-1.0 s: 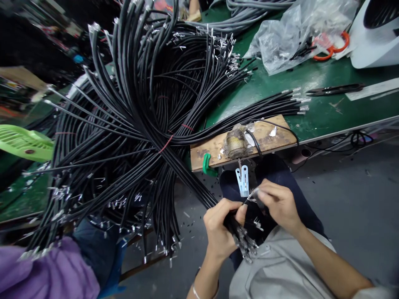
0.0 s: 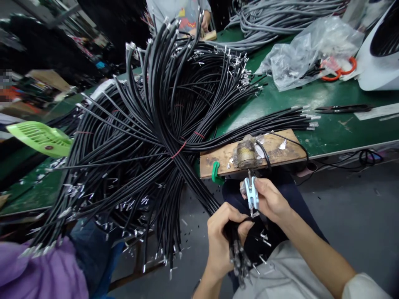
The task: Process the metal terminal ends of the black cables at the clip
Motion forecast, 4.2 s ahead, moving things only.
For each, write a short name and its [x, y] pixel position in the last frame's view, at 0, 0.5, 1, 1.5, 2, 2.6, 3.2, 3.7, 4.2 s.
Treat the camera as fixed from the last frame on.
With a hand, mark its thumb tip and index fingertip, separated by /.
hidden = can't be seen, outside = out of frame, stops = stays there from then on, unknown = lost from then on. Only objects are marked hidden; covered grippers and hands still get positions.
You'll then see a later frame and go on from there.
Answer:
left hand: [251, 220]/[246, 227] [257, 237]/[257, 231] [252, 234]/[246, 236] [250, 221]/[252, 226] [254, 222]/[257, 228] [250, 219]/[253, 223] [257, 229]/[252, 234] [254, 216]/[251, 224] [251, 235]/[252, 230]
right hand: [253, 180]/[243, 193] [275, 189]/[265, 191] [253, 233]/[254, 228] [260, 212]/[256, 221] [258, 206]/[256, 202] [256, 210]/[258, 214] [251, 187]/[259, 197] [258, 180]/[243, 190] [268, 206]/[267, 207]

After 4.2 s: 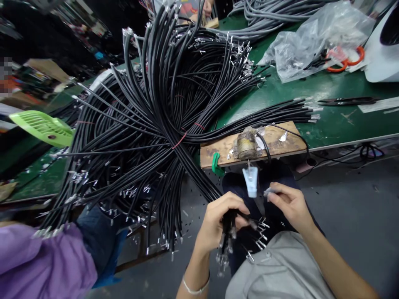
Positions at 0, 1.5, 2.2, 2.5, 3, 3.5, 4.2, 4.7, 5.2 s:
left hand: [249, 221]/[250, 216] [254, 208]/[256, 216] [250, 209]/[250, 218] [240, 202]/[243, 215] [253, 218]/[251, 227] [253, 214]/[249, 216] [252, 219]/[253, 215] [253, 221]/[250, 218] [247, 210]/[248, 215]
right hand: [267, 196]/[265, 197] [267, 193]/[263, 190] [254, 200]/[258, 206] [256, 223]/[254, 221] [260, 215]/[259, 230] [251, 174]/[247, 185] [272, 180]/[263, 183] [252, 215]/[252, 214] [260, 200]/[257, 207]

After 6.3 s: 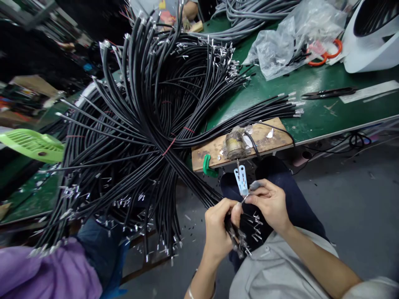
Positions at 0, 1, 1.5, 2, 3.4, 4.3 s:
left hand: [238, 206]/[241, 215] [252, 214]/[247, 217] [245, 201]/[241, 206] [245, 216]/[245, 213] [245, 207]/[246, 210] [241, 204]/[242, 210]
right hand: [242, 198]/[252, 190] [250, 189]/[253, 201] [242, 169]/[237, 183] [261, 173]/[252, 180] [250, 194]/[252, 201] [245, 210]/[248, 214]

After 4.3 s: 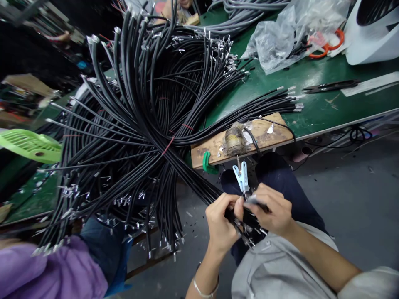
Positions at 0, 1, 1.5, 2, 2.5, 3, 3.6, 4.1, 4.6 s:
left hand: [242, 201]/[243, 207] [242, 200]/[245, 207] [242, 198]/[244, 209] [252, 208]/[248, 211] [245, 197]/[243, 202] [243, 220]/[244, 208] [242, 210]/[244, 207] [244, 204]/[246, 203] [251, 204]/[253, 209]
right hand: [246, 206]/[249, 210] [256, 203]/[252, 198] [248, 191]/[248, 202] [248, 188]/[258, 199] [242, 163]/[234, 177] [259, 177]/[253, 182] [247, 200]/[249, 209] [251, 193]/[247, 204] [252, 183]/[259, 195]

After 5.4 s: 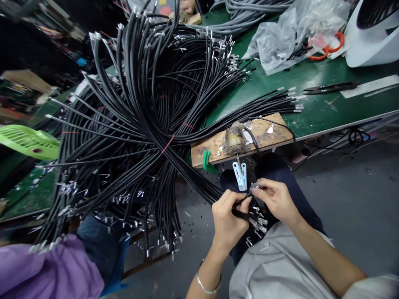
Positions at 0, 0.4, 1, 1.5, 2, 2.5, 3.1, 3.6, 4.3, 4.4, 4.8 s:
left hand: [248, 198]/[248, 202] [244, 198]/[247, 211] [247, 206]/[247, 210] [238, 202]/[234, 205] [242, 198]/[241, 203] [233, 212]/[235, 205] [243, 211]/[243, 212] [251, 210]/[257, 212] [245, 199]/[248, 209] [244, 198]/[246, 214] [248, 201]/[246, 215]
right hand: [252, 190]/[254, 194] [257, 187]/[248, 184] [251, 200]/[251, 209] [238, 164]/[239, 179] [254, 160]/[243, 174] [259, 183]/[257, 186] [250, 204]/[249, 202] [248, 192]/[263, 206] [250, 190]/[248, 198] [251, 193]/[246, 191] [245, 195]/[248, 196]

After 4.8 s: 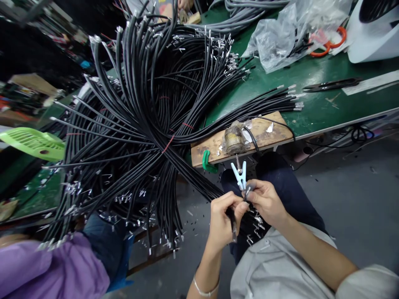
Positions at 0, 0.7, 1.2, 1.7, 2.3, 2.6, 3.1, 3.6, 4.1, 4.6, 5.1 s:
left hand: [247, 200]/[246, 214] [250, 204]/[248, 206] [243, 195]/[243, 199] [242, 219]/[242, 203] [241, 205]/[243, 205] [240, 199]/[243, 207] [238, 200]/[240, 218] [241, 198]/[243, 207] [250, 205]/[247, 207] [239, 196]/[240, 199] [244, 200]/[247, 200]
right hand: [244, 194]/[247, 196] [246, 176]/[250, 182] [242, 160]/[232, 174] [257, 176]/[252, 179] [244, 197]/[247, 208] [249, 192]/[244, 200] [245, 195]/[246, 182] [249, 195]/[248, 189] [247, 186]/[255, 195] [241, 158]/[229, 177] [261, 173]/[258, 179]

